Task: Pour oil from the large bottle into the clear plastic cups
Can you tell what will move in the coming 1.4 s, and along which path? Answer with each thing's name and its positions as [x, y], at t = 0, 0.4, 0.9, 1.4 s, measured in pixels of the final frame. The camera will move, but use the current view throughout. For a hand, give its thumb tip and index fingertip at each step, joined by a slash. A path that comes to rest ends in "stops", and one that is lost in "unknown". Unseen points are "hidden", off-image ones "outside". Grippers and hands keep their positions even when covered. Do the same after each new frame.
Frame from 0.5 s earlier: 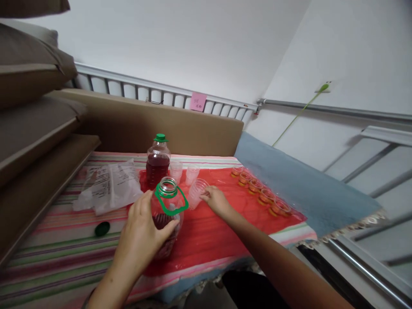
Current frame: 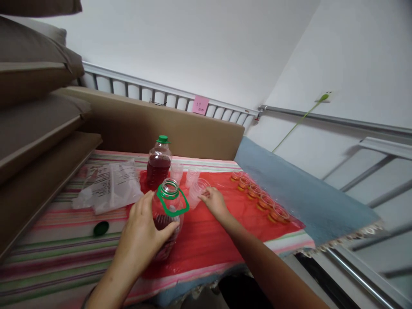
stack of clear plastic cups: [198, 192] [198, 188] [209, 201] hidden
right hand: [200, 194]/[203, 194] [199, 194]/[202, 195] [211, 206]/[215, 209] unknown

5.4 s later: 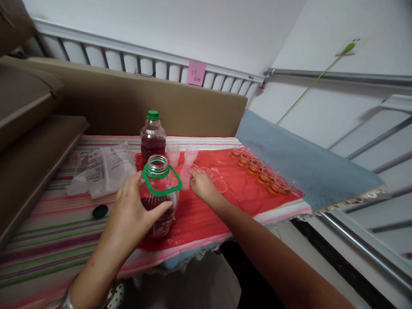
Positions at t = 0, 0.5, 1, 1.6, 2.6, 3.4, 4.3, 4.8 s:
clear plastic cup: [219, 188] [219, 188] [219, 188] [219, 188] [219, 188] [219, 188] [221, 185] [217, 198]
clear plastic cup: hidden hidden [188, 172] [188, 171] [189, 203] stops
clear plastic cup: hidden hidden hidden hidden [192, 195] [197, 187] stops
right hand: [194, 179]/[190, 180] [187, 181]/[190, 180] [194, 176]/[191, 175] [194, 174]/[193, 171] [206, 196]/[205, 201] [210, 197]/[201, 190] [224, 189]/[222, 190] [221, 200]/[220, 196]

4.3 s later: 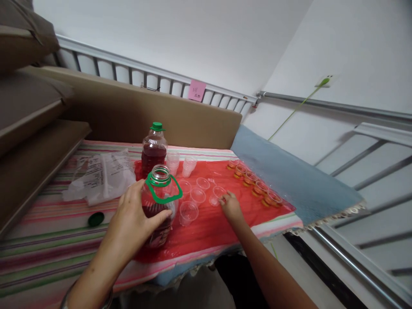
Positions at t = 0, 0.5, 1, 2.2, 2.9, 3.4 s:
clear plastic cup: [218, 196] [214, 209] hidden [215, 204] [216, 203] [218, 201]
right hand: [221, 200]/[218, 201] [218, 211]/[217, 207] [204, 201]/[202, 202] [225, 202]/[221, 196] [206, 202]/[205, 196] [202, 203]/[201, 205]

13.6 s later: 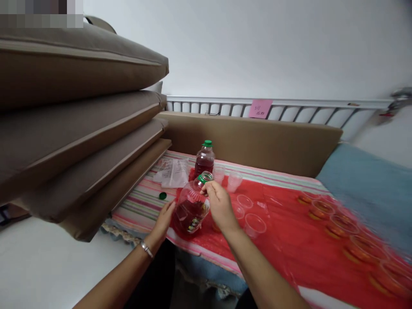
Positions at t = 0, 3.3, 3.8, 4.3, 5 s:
open large oil bottle with green handle: [192, 206] [197, 199] [194, 196] [196, 202] [193, 204]
clear plastic cup: [254, 226] [254, 226] [254, 226] [254, 226] [233, 219]
left hand: [179, 202]/[180, 199] [198, 190]/[191, 175] [199, 182]/[186, 165] [202, 190]/[192, 175] [203, 193]/[196, 176]
right hand: [207, 183]/[203, 191] [284, 257]/[286, 250] [289, 260]/[293, 249] [287, 244]/[284, 231] [239, 227]/[235, 228]

